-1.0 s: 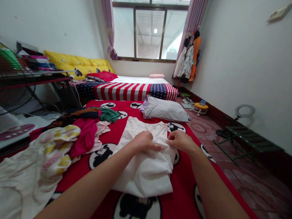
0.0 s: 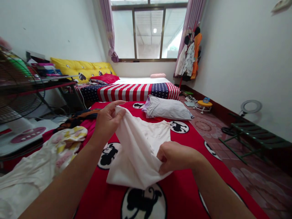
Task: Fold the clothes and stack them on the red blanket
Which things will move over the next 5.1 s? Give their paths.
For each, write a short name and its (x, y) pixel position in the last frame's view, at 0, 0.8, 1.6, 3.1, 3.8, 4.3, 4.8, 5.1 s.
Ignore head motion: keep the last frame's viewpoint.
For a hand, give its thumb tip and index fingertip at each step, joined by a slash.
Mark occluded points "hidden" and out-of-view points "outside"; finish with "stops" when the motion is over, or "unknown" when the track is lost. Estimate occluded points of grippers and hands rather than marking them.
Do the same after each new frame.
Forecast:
white Popeye T-shirt: (139, 152) (142, 155) (145, 150) (148, 145) (149, 165) (150, 163) (147, 162) (148, 166)
right hand: (163, 172)/(168, 167) (148, 141)/(146, 131) (164, 137)/(164, 129) (169, 171)/(164, 158) (171, 141)/(175, 144) (171, 140)/(169, 141) (165, 143)/(161, 136) (170, 142)/(169, 140)

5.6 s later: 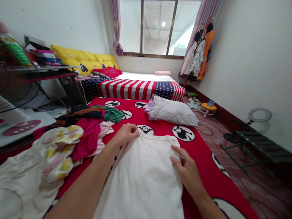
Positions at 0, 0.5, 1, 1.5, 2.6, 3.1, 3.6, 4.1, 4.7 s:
white Popeye T-shirt: (145, 176) (145, 177) (145, 177) (144, 177) (145, 182) (148, 172) (155, 142) (158, 146) (161, 150)
left hand: (140, 134)/(138, 134) (138, 134)/(139, 132) (138, 134)/(139, 131) (116, 185)/(121, 160) (141, 146)/(140, 134) (125, 133)/(129, 131) (116, 125)/(122, 125) (108, 124)/(118, 124) (126, 132)/(128, 138)
right hand: (172, 156)/(171, 146) (172, 154)/(173, 144) (176, 152)/(175, 144) (166, 157)/(164, 154) (162, 156)/(171, 142) outside/(124, 202) (141, 142)/(145, 140) unknown

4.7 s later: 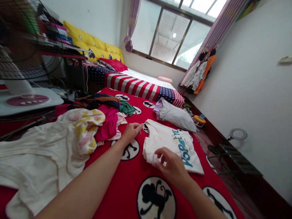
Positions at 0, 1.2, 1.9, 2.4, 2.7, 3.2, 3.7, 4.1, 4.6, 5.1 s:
white Popeye T-shirt: (171, 145) (171, 146) (171, 146) (170, 146) (180, 140) (182, 85) (178, 115) stops
left hand: (144, 124)/(143, 130) (161, 138)/(161, 137) (164, 157)/(165, 144) (164, 156)/(165, 144) (154, 133)/(155, 129) (149, 129)/(150, 128) (150, 131)/(151, 129) (150, 131)/(150, 128) (150, 132)/(151, 130) (149, 132)/(151, 130)
right hand: (156, 160)/(156, 155) (157, 163)/(156, 165) (190, 174)/(189, 161) (185, 148)/(190, 151) (200, 129)/(205, 118) (201, 72)/(201, 60) (191, 118)/(196, 114) (160, 133)/(161, 129) (150, 145)/(148, 139) (150, 145)/(149, 138)

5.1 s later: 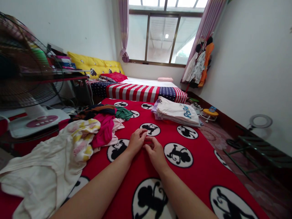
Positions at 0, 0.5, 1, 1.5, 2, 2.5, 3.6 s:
cream shirt with yellow and pink print: (52, 158) (52, 158) (51, 167) (92, 113) (170, 138) (170, 151) (164, 137)
left hand: (146, 133)/(148, 131) (144, 134)/(148, 132) (107, 133)/(107, 121) (89, 95)/(87, 86) (147, 155)/(156, 144) (168, 190)/(167, 177) (125, 138)/(129, 134)
right hand: (146, 145)/(144, 139) (145, 144)/(143, 139) (145, 145)/(144, 142) (160, 133)/(160, 130) (193, 136)/(189, 136) (183, 138)/(183, 137) (221, 144)/(227, 144)

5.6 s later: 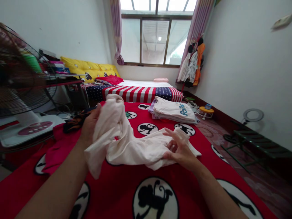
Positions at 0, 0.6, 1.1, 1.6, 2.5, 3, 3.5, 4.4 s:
cream shirt with yellow and pink print: (130, 141) (151, 141) (146, 164) (147, 158) (154, 150) (134, 174) (137, 172) (145, 171)
right hand: (164, 153)/(165, 131) (199, 129)/(197, 127) (175, 138)/(172, 131) (169, 151)/(166, 152) (171, 149)/(169, 143) (169, 145)/(168, 141) (175, 143)/(172, 138) (187, 138)/(185, 136)

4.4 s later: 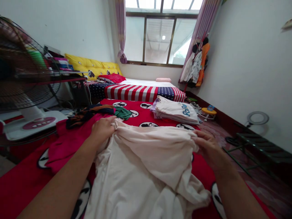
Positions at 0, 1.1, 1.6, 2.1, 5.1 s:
cream shirt with yellow and pink print: (146, 169) (152, 167) (152, 172) (152, 170) (162, 168)
left hand: (113, 125)/(117, 116) (116, 140)/(119, 130) (116, 130)/(120, 122) (120, 131)/(122, 128) (161, 145)/(161, 136)
right hand: (190, 138)/(188, 136) (198, 136)/(195, 131) (192, 135)/(196, 130) (184, 138)/(185, 142) (206, 129)/(204, 127)

